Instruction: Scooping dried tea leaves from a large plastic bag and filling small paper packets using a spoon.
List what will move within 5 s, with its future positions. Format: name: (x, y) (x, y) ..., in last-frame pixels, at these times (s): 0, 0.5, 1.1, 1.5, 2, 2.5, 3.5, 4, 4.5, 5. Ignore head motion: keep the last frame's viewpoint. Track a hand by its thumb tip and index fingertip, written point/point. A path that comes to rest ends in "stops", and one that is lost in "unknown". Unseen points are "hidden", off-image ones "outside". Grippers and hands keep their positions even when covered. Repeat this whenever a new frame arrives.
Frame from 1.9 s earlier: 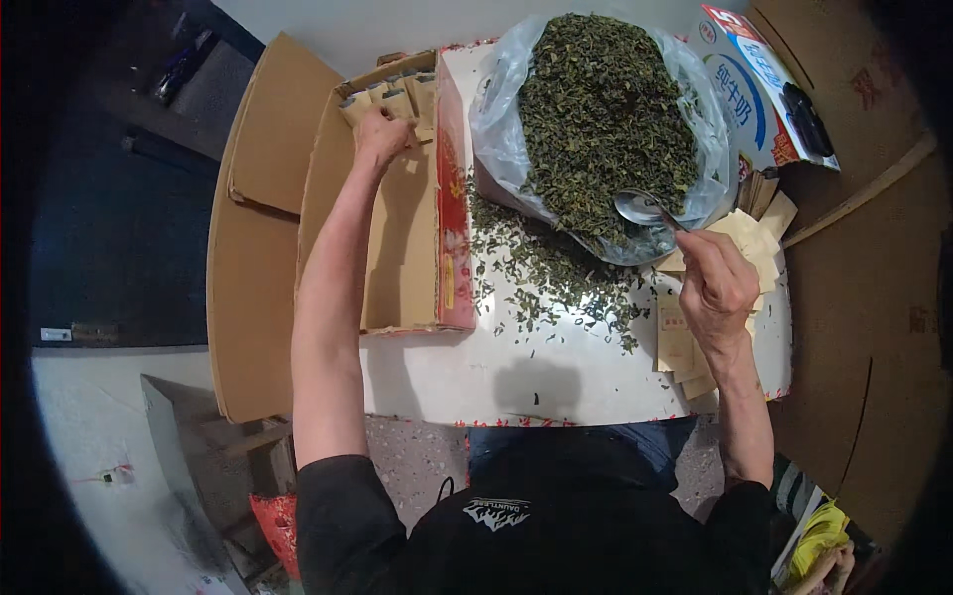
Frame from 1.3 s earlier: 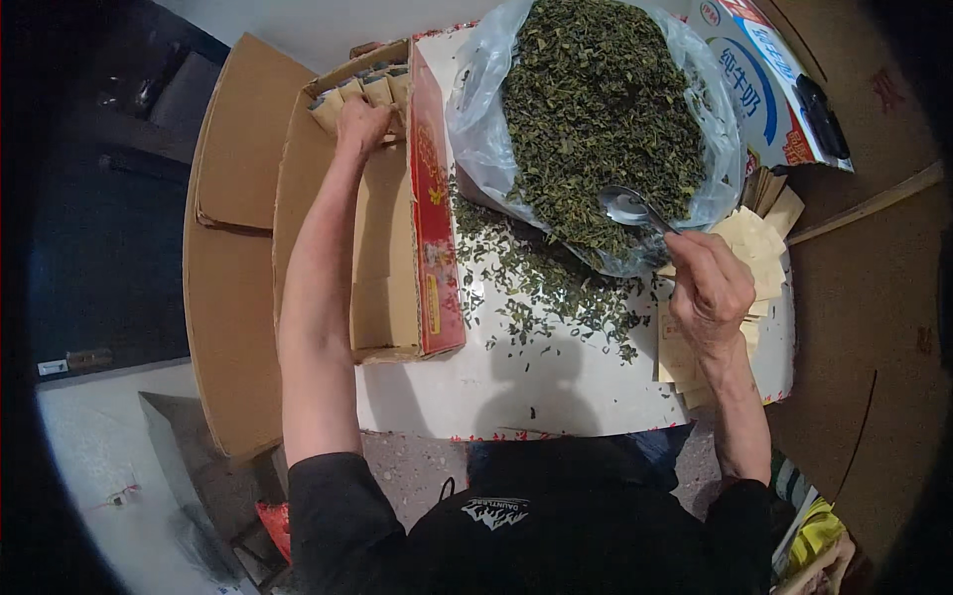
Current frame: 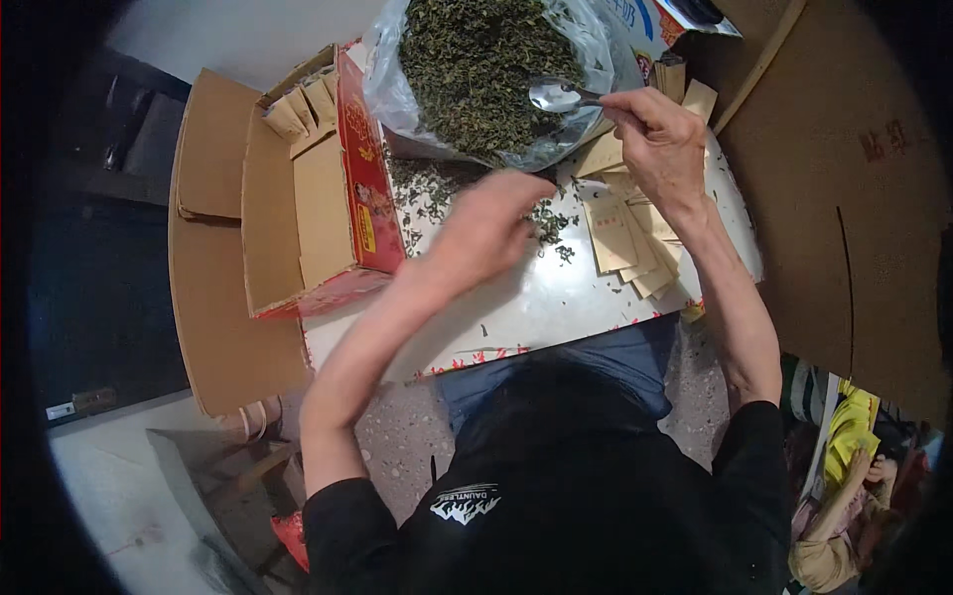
metal spoon: (575, 97) (578, 122) (578, 120) (562, 124) (556, 120) (550, 118) (532, 115) (528, 104) stops
small kraft paper packet: (610, 234) (621, 241) (602, 234) (539, 224) (513, 222) (501, 215) (493, 203) (494, 202) (494, 199) (490, 195)
left hand: (527, 219)/(547, 190) (608, 244)/(609, 241) (584, 250)/(598, 214) (554, 254)/(536, 198) (534, 243)/(513, 201) (524, 237)/(498, 195) (513, 225)/(490, 186) stops
right hand: (617, 108)/(608, 98) (613, 133)/(604, 124) (611, 132)/(604, 122) (598, 133)/(589, 124) (589, 128)/(579, 119) (581, 125)/(571, 117) (549, 113)/(542, 104) (546, 102)/(543, 95) (541, 96)/(538, 87) (534, 92)/(531, 85)

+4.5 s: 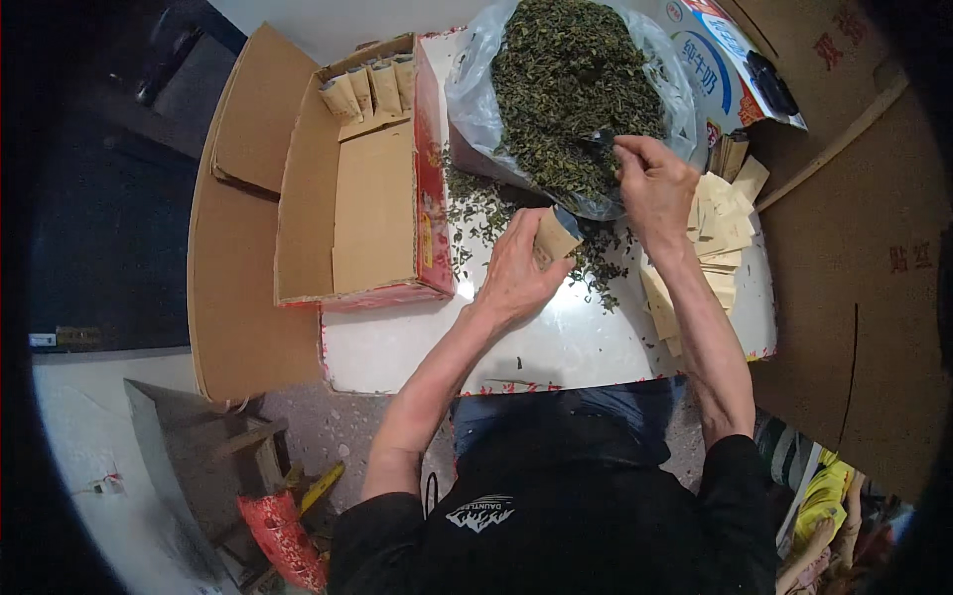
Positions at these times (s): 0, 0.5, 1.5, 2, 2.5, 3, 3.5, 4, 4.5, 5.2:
metal spoon: (605, 140) (606, 145) (614, 203) (594, 213) (588, 211) (620, 187) (606, 172) (605, 171) (614, 168) (623, 165)
small kraft paper packet: (555, 237) (552, 232) (550, 220) (550, 224) (551, 221) (545, 219) (527, 180) (553, 160) (588, 146) (552, 185)
left hand: (567, 261)/(550, 218) (563, 258)/(547, 215) (564, 245)/(542, 204) (563, 246)/(543, 202) (563, 244)/(543, 202) (561, 241)/(538, 200) (547, 202)/(520, 158) (573, 186)/(547, 138) (600, 172)/(580, 123) (569, 213)/(550, 155)
right hand: (622, 147)/(620, 137) (617, 141)/(615, 133) (641, 213)/(635, 205) (627, 228)/(613, 216) (628, 241)/(606, 223) (652, 214)/(636, 202) (629, 187)/(620, 176) (622, 173)/(618, 165) (626, 168)/(621, 159) (640, 167)/(633, 160)

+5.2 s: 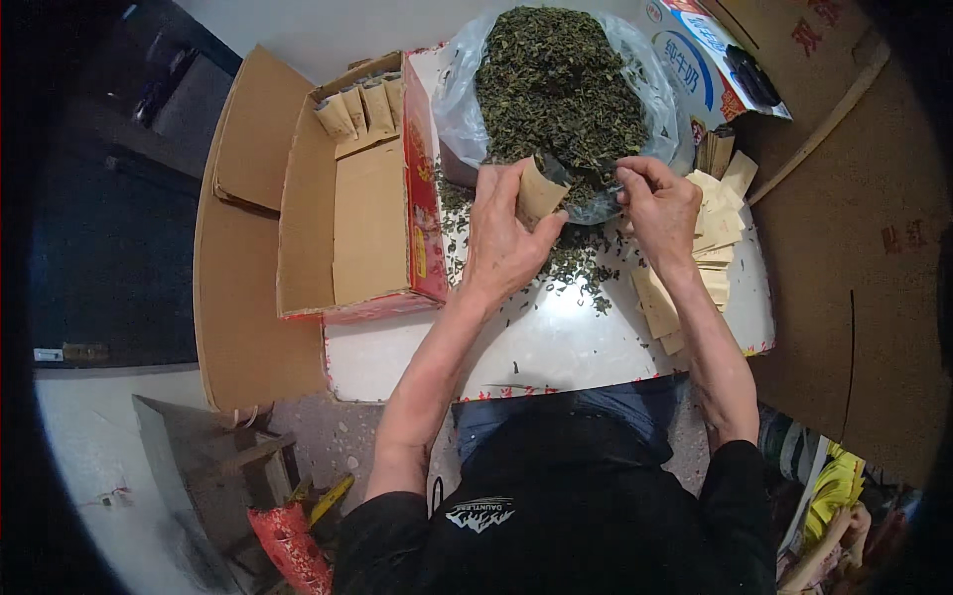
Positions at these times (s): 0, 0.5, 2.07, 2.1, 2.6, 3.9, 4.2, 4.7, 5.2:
metal spoon: (608, 168) (612, 174) (577, 198) (578, 198) (572, 199) (595, 182) (597, 185) (602, 178) (603, 175)
small kraft paper packet: (538, 192) (529, 204) (534, 210) (535, 210) (533, 210) (498, 228) (494, 229) (490, 221) (337, 140)
left hand: (556, 218)/(534, 162) (549, 224)/(518, 170) (548, 232)/(519, 188) (549, 232)/(520, 188) (549, 230)/(518, 188) (516, 238)/(482, 207) (512, 239)/(478, 208) (514, 243)/(471, 195) (373, 134)/(342, 114)
right hand: (624, 168)/(618, 162) (632, 174)/(623, 166) (611, 212)/(591, 198) (612, 212)/(591, 197) (611, 211)/(588, 196) (625, 196)/(616, 187) (625, 197)/(618, 188) (633, 193)/(625, 182) (635, 188)/(629, 177)

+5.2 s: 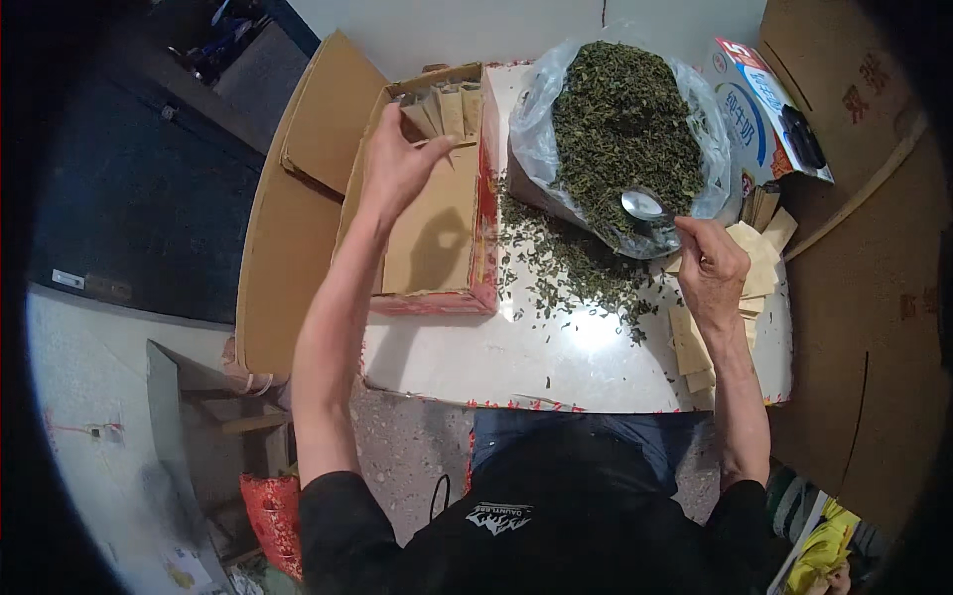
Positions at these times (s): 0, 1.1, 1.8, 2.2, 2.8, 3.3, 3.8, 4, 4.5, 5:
metal spoon: (660, 214) (645, 207) (664, 179) (685, 182) (680, 200) (676, 206) (686, 187) (698, 174) (685, 178) (669, 183)
small kraft paper packet: (418, 137) (409, 114) (412, 107) (409, 115) stops
small kraft paper packet: (689, 341) (689, 341) (689, 341) (689, 341) (690, 340) (652, 313) (617, 296) (608, 296) stops
left hand: (454, 139)/(426, 113) (450, 127)/(418, 111) (433, 113)/(403, 94) (629, 313)/(669, 295) (676, 333)/(686, 329) (641, 337)/(656, 291) (615, 323)/(616, 269) (608, 321)/(608, 268) (607, 317)/(606, 269) (610, 313)/(608, 263)
right hand: (686, 231)/(682, 220) (676, 230)/(668, 217) (690, 192)/(686, 180) (709, 189)/(704, 179) (702, 207)/(698, 195) (699, 214)/(695, 202) (703, 199)/(698, 189) (717, 190)/(710, 181) (703, 193)/(690, 184) (680, 184)/(672, 174)

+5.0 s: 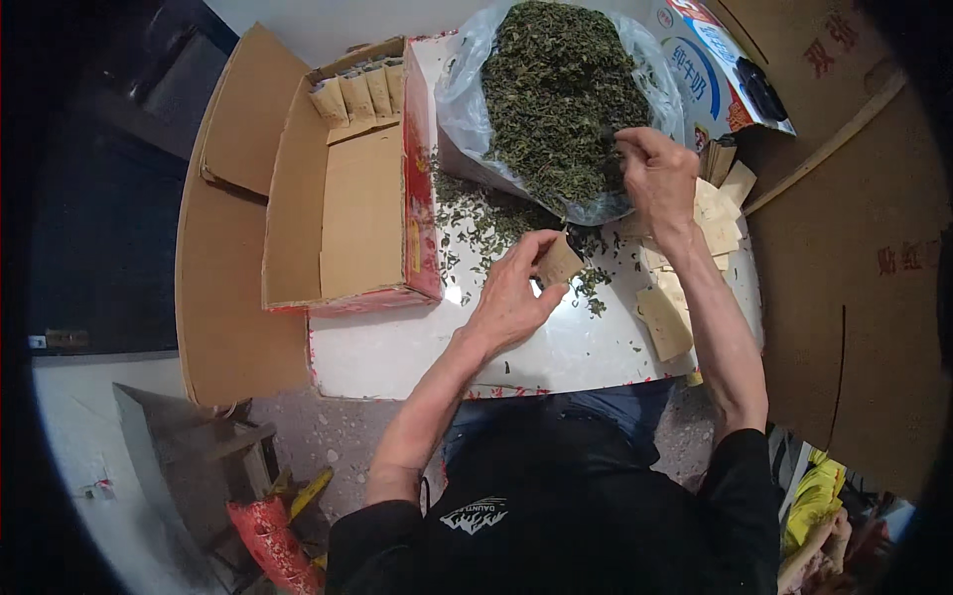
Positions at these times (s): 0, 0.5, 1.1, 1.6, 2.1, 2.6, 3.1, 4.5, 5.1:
metal spoon: (614, 141) (616, 143) (602, 182) (593, 203) (592, 204) (592, 206) (583, 214) (619, 170) (600, 165)
small kraft paper packet: (557, 263) (544, 240) (529, 218) (528, 218) (528, 221) (531, 221) (534, 223) (516, 218) (511, 223)
left hand: (562, 287)/(554, 234) (546, 263)/(534, 209) (530, 241)/(516, 194) (527, 243)/(516, 196) (527, 245)/(519, 201) (529, 246)/(520, 202) (531, 244)/(521, 202) (518, 236)/(502, 197) (515, 237)/(499, 203)
right hand: (627, 141)/(617, 132) (637, 147)/(630, 140) (637, 188)/(628, 181) (625, 207)/(617, 201) (622, 211)/(615, 205) (624, 215)/(616, 210) (616, 223)/(602, 215) (652, 201)/(635, 186) (619, 173)/(613, 167)

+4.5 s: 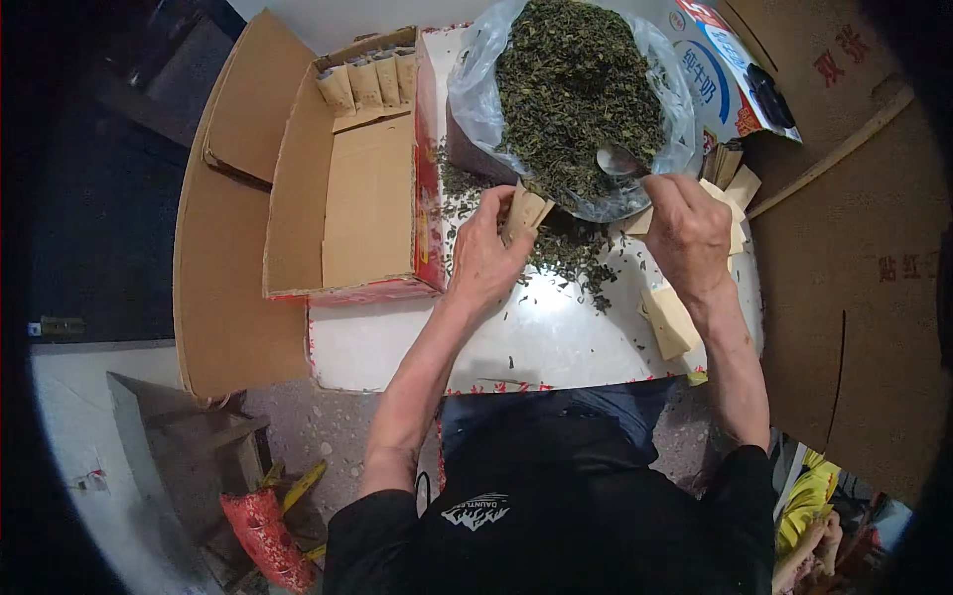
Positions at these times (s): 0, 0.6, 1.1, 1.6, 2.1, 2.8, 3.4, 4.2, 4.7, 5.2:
metal spoon: (631, 170) (612, 163) (597, 155) (599, 149) (607, 152) (599, 188) (583, 205) (566, 211) (587, 186) (599, 186)
right hand: (662, 202)/(647, 186) (631, 172)/(625, 166) (614, 165)/(612, 156) (619, 154)/(613, 151) (633, 165)/(625, 158) (632, 203)/(624, 197) (619, 219)/(603, 211) (595, 247)/(582, 228) (623, 219)/(607, 204) (635, 217)/(618, 201)

